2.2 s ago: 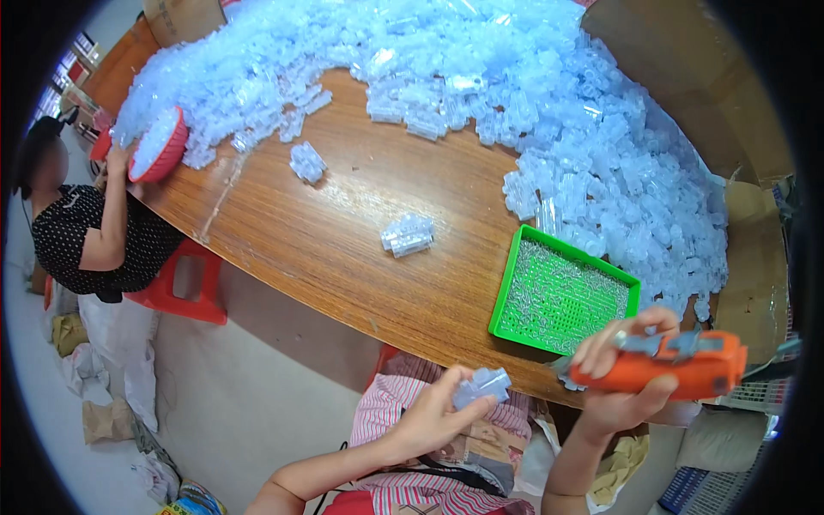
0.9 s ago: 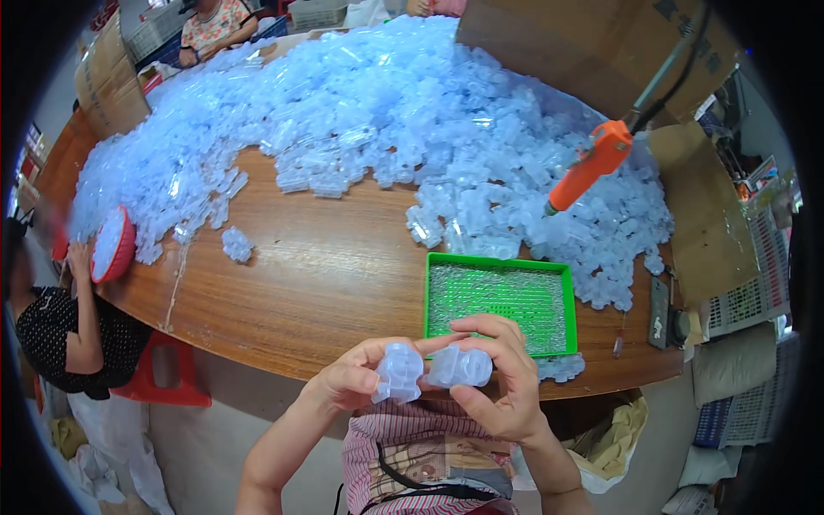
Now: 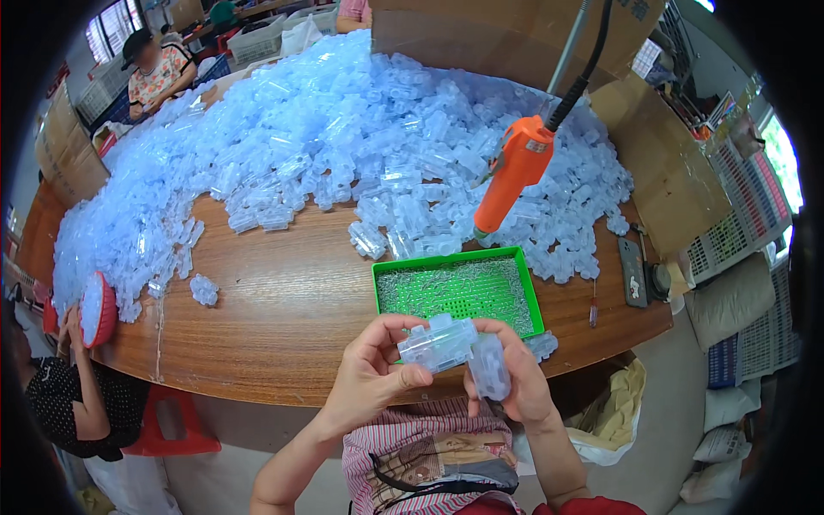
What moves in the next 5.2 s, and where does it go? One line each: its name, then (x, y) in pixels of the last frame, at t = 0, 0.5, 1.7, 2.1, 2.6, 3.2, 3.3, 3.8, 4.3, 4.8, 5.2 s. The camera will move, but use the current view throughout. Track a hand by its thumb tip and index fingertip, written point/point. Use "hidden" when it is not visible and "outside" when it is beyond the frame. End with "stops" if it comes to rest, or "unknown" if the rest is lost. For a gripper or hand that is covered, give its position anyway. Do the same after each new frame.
orange electric screwdriver: (514, 174) (514, 174) (514, 174) (514, 174) (514, 174) (514, 174) (514, 174) (514, 174) (525, 253) (477, 388) (462, 408)
translucent blue plastic part: (438, 344) (472, 347) (591, 406) hidden hidden hidden hidden hidden hidden hidden hidden
translucent blue plastic part: (489, 367) (500, 385) (579, 402) hidden hidden hidden hidden hidden hidden hidden hidden
translucent blue plastic part: (501, 359) (501, 359) (501, 359) (501, 359) (501, 359) (480, 378) (471, 389) (429, 427) (433, 418) stops
left hand: (430, 373)/(419, 320) (453, 363)/(455, 311) outside unknown
right hand: (510, 349)/(468, 330) (486, 377)/(483, 330) (588, 403)/(602, 388) outside (530, 402)/(539, 382) (497, 393)/(504, 365) (493, 403)/(494, 375) (515, 188)/(521, 155) (525, 248)/(497, 224) (471, 435)/(447, 387) (453, 454)/(435, 405)

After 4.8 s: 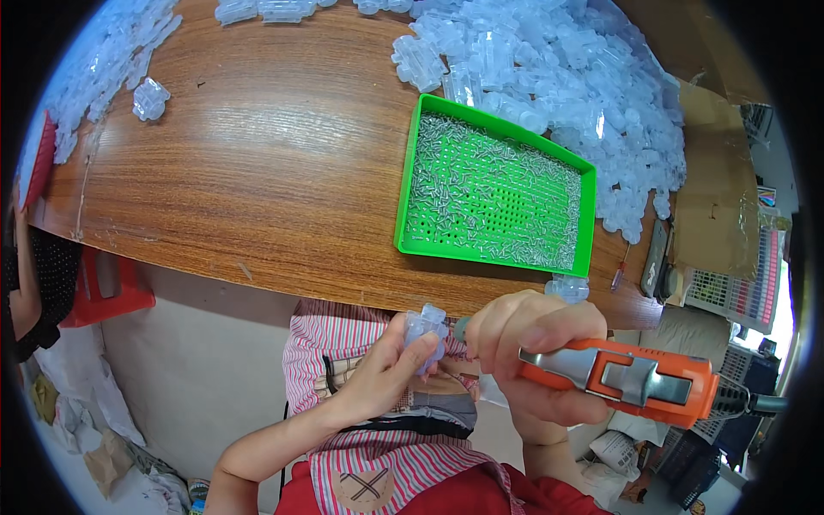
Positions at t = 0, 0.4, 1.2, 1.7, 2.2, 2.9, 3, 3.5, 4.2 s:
orange electric screwdriver: (605, 375) (559, 393) (636, 360) (585, 376) (564, 391) (636, 372) (612, 381) (576, 381) (640, 310)
left hand: (428, 337)/(432, 333) (433, 338)/(431, 333) (422, 342)/(423, 319) (437, 334)/(417, 320) (438, 333)/(417, 321) (420, 338)/(402, 321) stops
right hand: (558, 435)/(530, 341) (516, 454)/(492, 359) (649, 430)/(579, 307) (584, 444)/(516, 332) (528, 464)/(498, 348) (647, 448)/(582, 326) (564, 428)/(548, 338) (536, 454)/(499, 328) (643, 361)/(586, 224)

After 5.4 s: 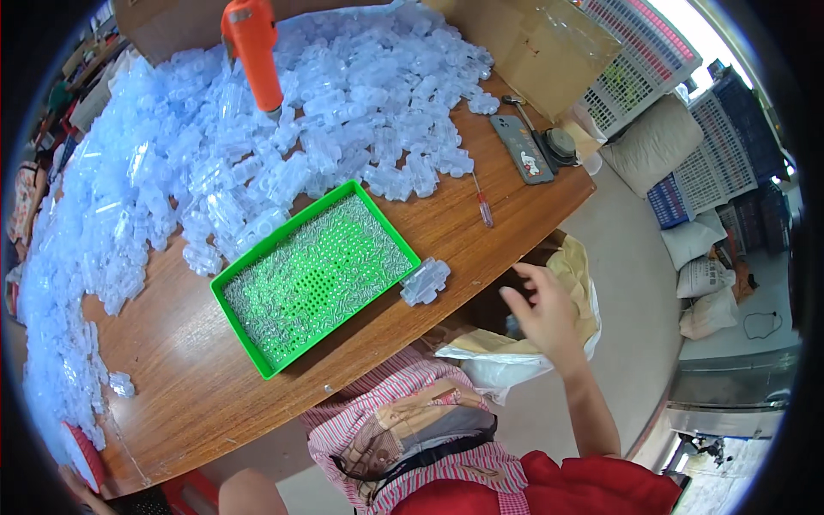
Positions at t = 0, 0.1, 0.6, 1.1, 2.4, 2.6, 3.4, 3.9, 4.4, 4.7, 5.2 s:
orange electric screwdriver: (254, 51) (254, 51) (254, 51) (289, 138) (311, 435) (306, 432) (312, 409) (311, 434) (310, 400) (301, 409) (302, 426)
translucent blue plastic part: (424, 281) (424, 281) (416, 318) (350, 395) (349, 402) (349, 400) (347, 396) (343, 394) (341, 403) stops
right hand: (504, 294)/(517, 269) (441, 313)/(475, 248) (413, 358)/(438, 275) (249, 229)/(242, 167) (314, 472)/(299, 410) (316, 473)/(292, 412) (319, 454)/(281, 393) (315, 472)/(299, 409) (300, 436)/(257, 384) (302, 446)/(274, 394) (306, 458)/(288, 406)

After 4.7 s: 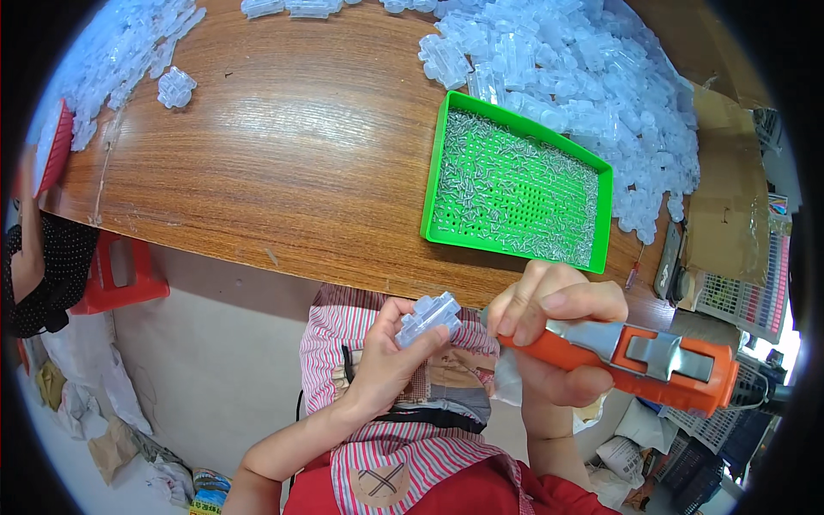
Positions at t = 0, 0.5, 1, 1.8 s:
orange electric screwdriver: (621, 354) (596, 369) (573, 375) (681, 110)
translucent blue plastic part: (429, 321) (434, 323) (428, 318) (446, 316)
left hand: (441, 328)/(425, 314) (447, 330)/(429, 317) (442, 328)/(428, 315) (409, 315)/(472, 278)
right hand: (579, 390)/(554, 302) (530, 399)/(513, 314) (494, 418)/(473, 300) (559, 265)/(637, 194)

